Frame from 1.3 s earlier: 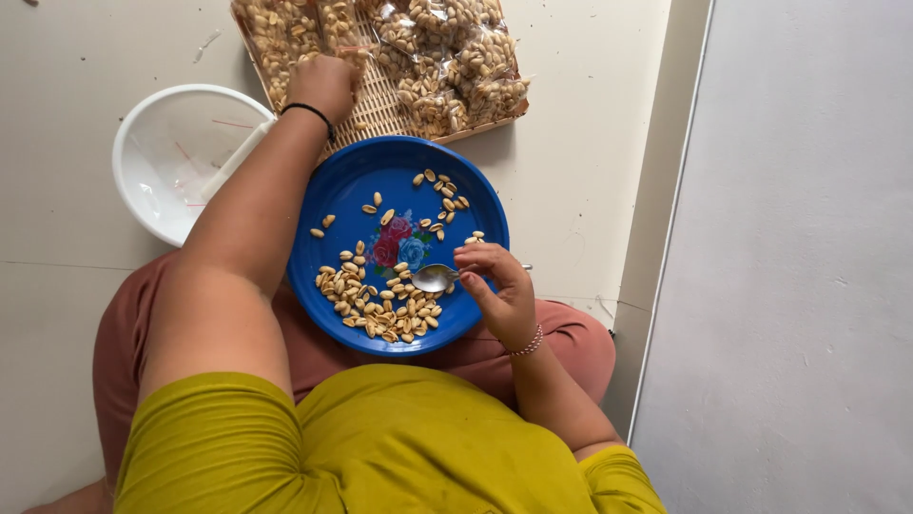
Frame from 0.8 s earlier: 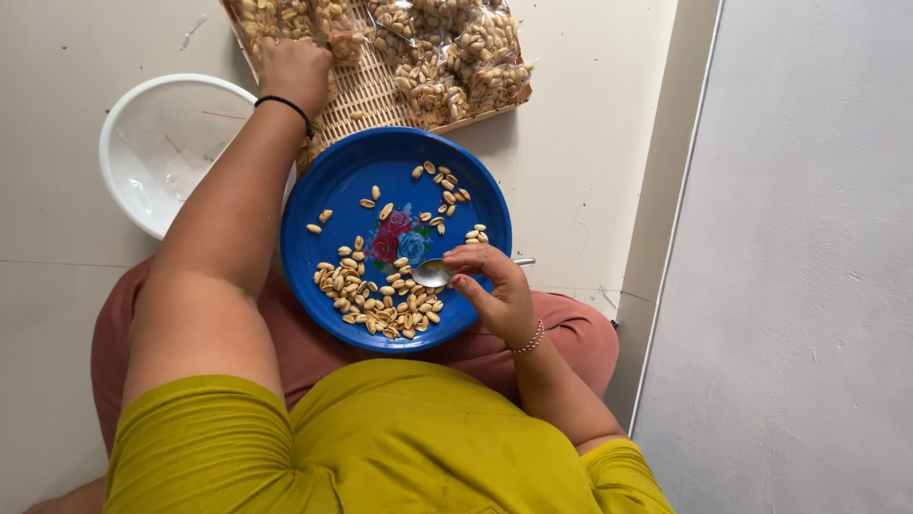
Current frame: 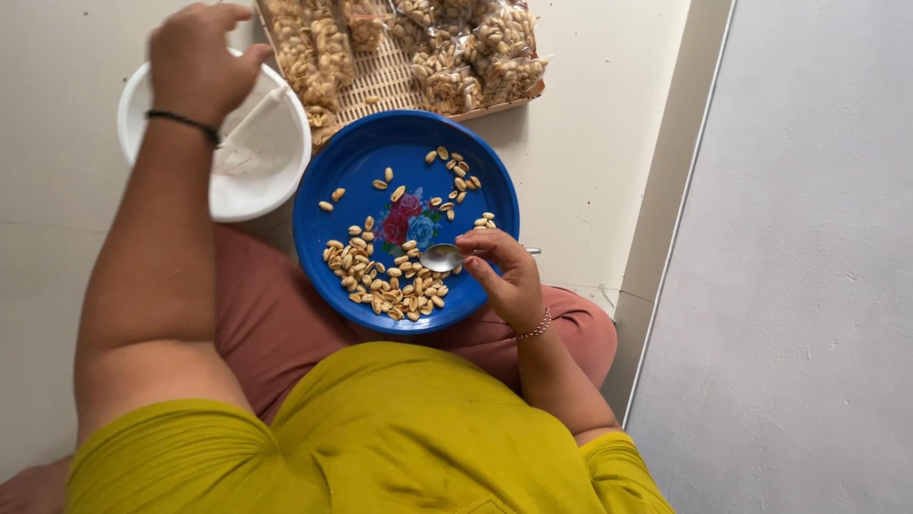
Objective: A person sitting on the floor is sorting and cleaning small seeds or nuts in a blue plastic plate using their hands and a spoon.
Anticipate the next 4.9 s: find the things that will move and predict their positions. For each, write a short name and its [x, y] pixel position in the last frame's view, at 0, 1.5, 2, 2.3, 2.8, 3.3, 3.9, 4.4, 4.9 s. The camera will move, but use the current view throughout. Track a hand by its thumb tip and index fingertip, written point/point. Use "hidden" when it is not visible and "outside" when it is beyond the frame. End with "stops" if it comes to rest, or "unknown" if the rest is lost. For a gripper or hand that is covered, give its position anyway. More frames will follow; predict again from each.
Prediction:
metal spoon: [459, 257] [508, 247] stops
small clear plastic bag: hidden [444, 248] [455, 253] [457, 250] [449, 239] [445, 286] [438, 266] [438, 279] [441, 269]
left hand: [264, 49]/[246, 14] [420, 244]/[425, 239] [433, 250]/[437, 243] [433, 247]/[439, 239] [466, 265]/[460, 258] [438, 275]/[436, 277] [435, 268]/[441, 265] [438, 281]/[457, 239] [442, 265]/[446, 247]
right hand: [463, 262]/[461, 244] [483, 254]/[470, 244] [477, 266]/[471, 256] [483, 254]/[473, 254] [466, 261]/[469, 268] [457, 278]/[459, 283] [446, 276]/[443, 280] stops

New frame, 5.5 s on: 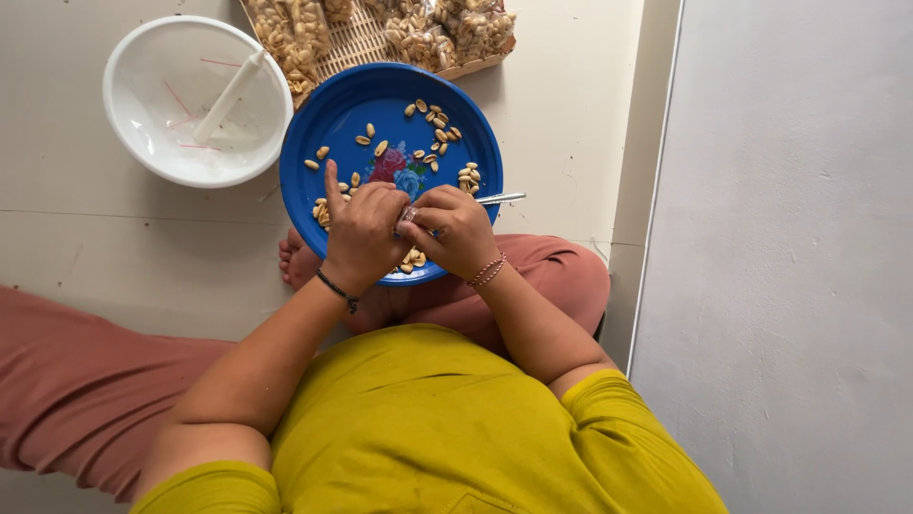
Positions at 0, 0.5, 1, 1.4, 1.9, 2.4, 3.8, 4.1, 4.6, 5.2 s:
metal spoon: [482, 200] [482, 200] [482, 200] [447, 206] [457, 208] [451, 187] [472, 230] [523, 202] [458, 220] [428, 215]
small clear plastic bag: [407, 218] [391, 218] [376, 217] [365, 217] [344, 217] [344, 222] stops
left hand: [411, 213]/[405, 206] [400, 214]/[404, 203] [395, 217]/[400, 210] [392, 212]/[373, 215] [374, 204]/[355, 207] stops
right hand: [406, 218]/[411, 223] [399, 217]/[405, 217] [400, 223]/[402, 224] [458, 191]/[465, 174] [501, 210]/[511, 192] [480, 180]/[473, 168] [508, 220]/[497, 219] [545, 189]/[534, 194] [484, 212]/[476, 206] [460, 208]/[450, 203]

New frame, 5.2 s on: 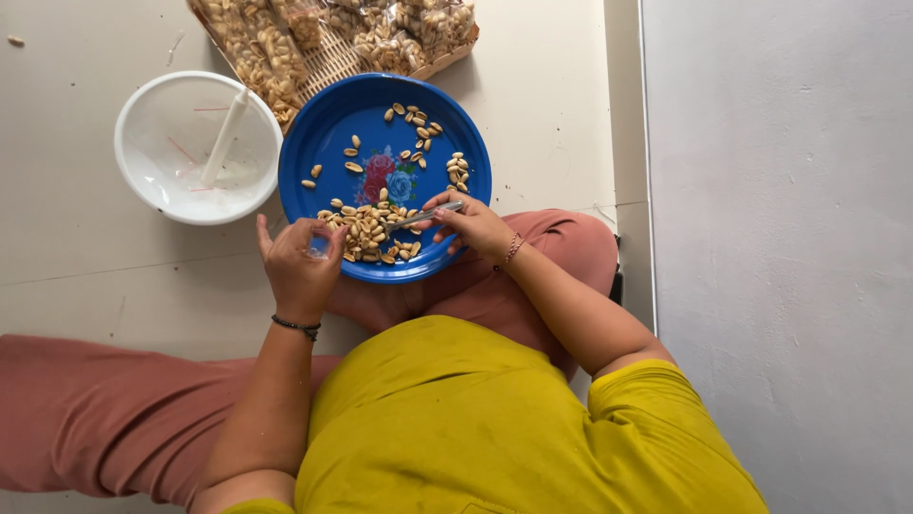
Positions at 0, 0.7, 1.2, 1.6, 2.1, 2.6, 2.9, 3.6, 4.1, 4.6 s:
metal spoon: [414, 220] [498, 159] [461, 176] [450, 167] [452, 163] [457, 159] [459, 158] [466, 161] [445, 177] [445, 177]
small clear plastic bag: [317, 247] [359, 193] [383, 190] [384, 188] [383, 201] [380, 198] [386, 199] [375, 201] [393, 203] [367, 198]
left hand: [346, 226]/[327, 234] [385, 177]/[365, 190] [400, 169]/[388, 187] [392, 186]/[384, 189] [387, 196]/[373, 192] [379, 190]/[376, 187] [394, 193]/[392, 183] [393, 187]/[390, 187] [411, 192]/[409, 192] [387, 187]/[383, 187]
right hand: [437, 208]/[427, 205] [527, 136]/[513, 132] [483, 147]/[469, 146] [497, 129]/[482, 133] [488, 135]/[477, 137] [499, 127]/[488, 126] [499, 125]/[489, 124] [489, 140]/[496, 124] [436, 181]/[425, 174] [451, 167]/[445, 161]

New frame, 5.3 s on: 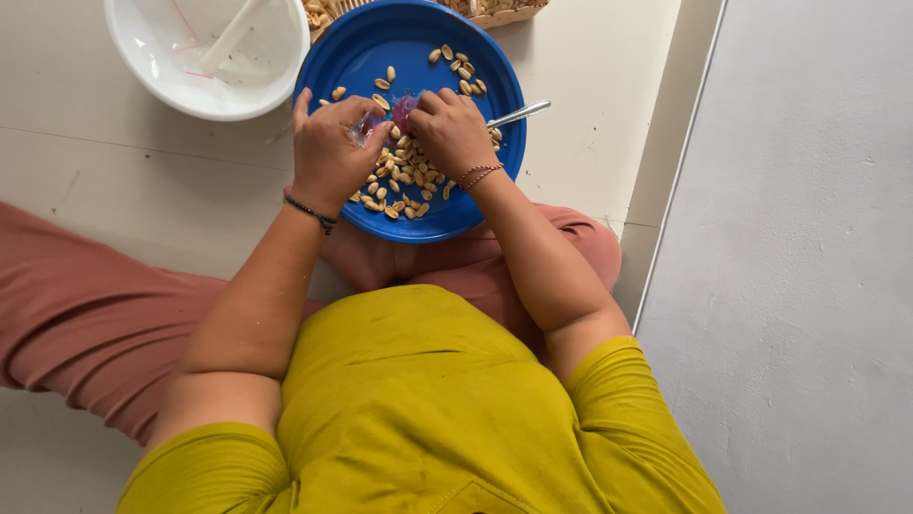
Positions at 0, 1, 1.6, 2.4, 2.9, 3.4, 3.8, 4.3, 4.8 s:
small clear plastic bag: [359, 133] [386, 142] [415, 153] [421, 160] [424, 153] [424, 148] [425, 153] [428, 156] [411, 154]
left hand: [387, 123]/[381, 118] [410, 145]/[392, 133] [434, 163]/[427, 116] [414, 153]/[417, 153] [420, 156]/[423, 153] [419, 156]/[422, 153] [415, 152]/[419, 152] [423, 156]/[427, 151] [426, 157]/[416, 119]
right hand: [412, 122]/[415, 122] [457, 136]/[439, 131] [438, 146]/[422, 155] [429, 152]/[423, 156] [428, 155]/[422, 152] [428, 153]/[419, 152] [438, 155]/[425, 160] [434, 151]/[421, 152] [426, 149]/[408, 143]

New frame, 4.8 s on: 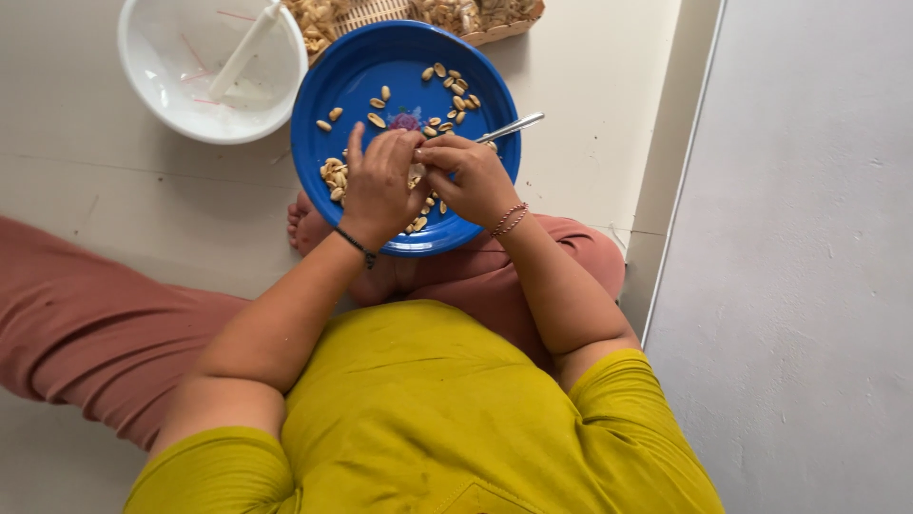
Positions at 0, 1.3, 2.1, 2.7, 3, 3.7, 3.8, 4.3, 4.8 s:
metal spoon: [492, 136] [492, 136] [492, 131] [482, 129] [491, 129] [396, 124] [391, 146] [445, 163] [452, 152]
small clear plastic bag: [417, 171] [416, 166] [352, 146] [357, 153] [356, 156] [330, 136] [328, 135] [336, 141] [348, 142]
left hand: [431, 174]/[421, 138] [429, 172]/[417, 146] [378, 141]/[354, 122] [379, 149]/[359, 130] [379, 151]/[359, 130] [364, 126]/[332, 103] [363, 125]/[332, 104] [370, 133]/[340, 110] [380, 138]/[353, 116]
right hand: [430, 166]/[413, 160] [431, 175]/[419, 177] [536, 118]/[538, 117] [508, 90]/[511, 83] [534, 90]/[525, 88] [442, 152]/[441, 139] [424, 174]/[422, 160] [479, 153]/[476, 150] [484, 125]/[479, 131]

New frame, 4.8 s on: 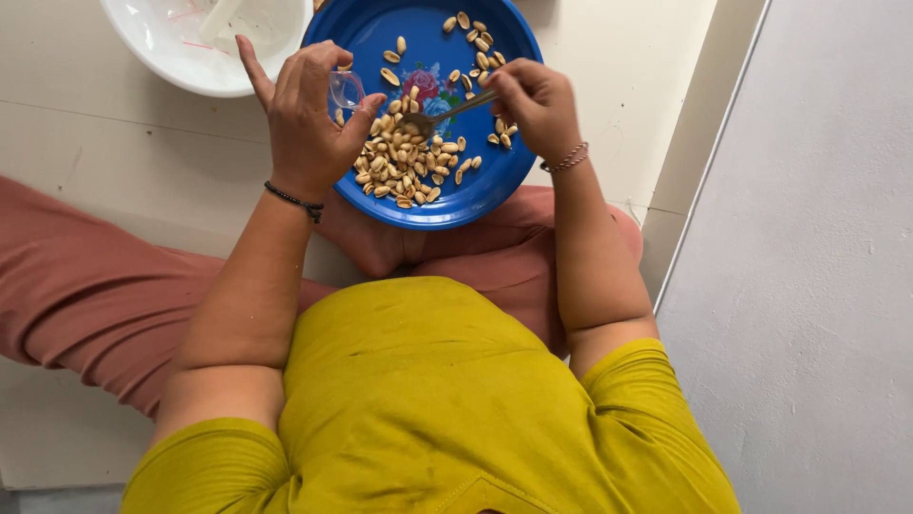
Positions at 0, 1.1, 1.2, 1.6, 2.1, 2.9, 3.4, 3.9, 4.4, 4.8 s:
metal spoon: [459, 107] [492, 86] [490, 90] [491, 112] [475, 130] [496, 125] [472, 143] [473, 148] [501, 146] [492, 129]
small clear plastic bag: [345, 91] [410, 116] [420, 112] [430, 125] [427, 126] [421, 119] [417, 134] [420, 130] [412, 121] [388, 107]
left hand: [380, 88]/[351, 61] [435, 120]/[402, 99] [444, 121]/[412, 96] [451, 121]/[428, 110] [450, 114]/[428, 106] [447, 106]/[425, 105] [437, 116]/[418, 113] [437, 118]/[415, 117] [435, 114]/[408, 115] [412, 101]/[385, 101]
right hand: [495, 78]/[489, 85] [559, 50]/[537, 62] [549, 59]/[531, 69] [542, 84]/[517, 96] [474, 130]/[463, 131] [519, 143]/[495, 135] [488, 149]/[470, 148] [504, 163]/[486, 162] [514, 131]/[505, 148] [504, 97]/[501, 112]

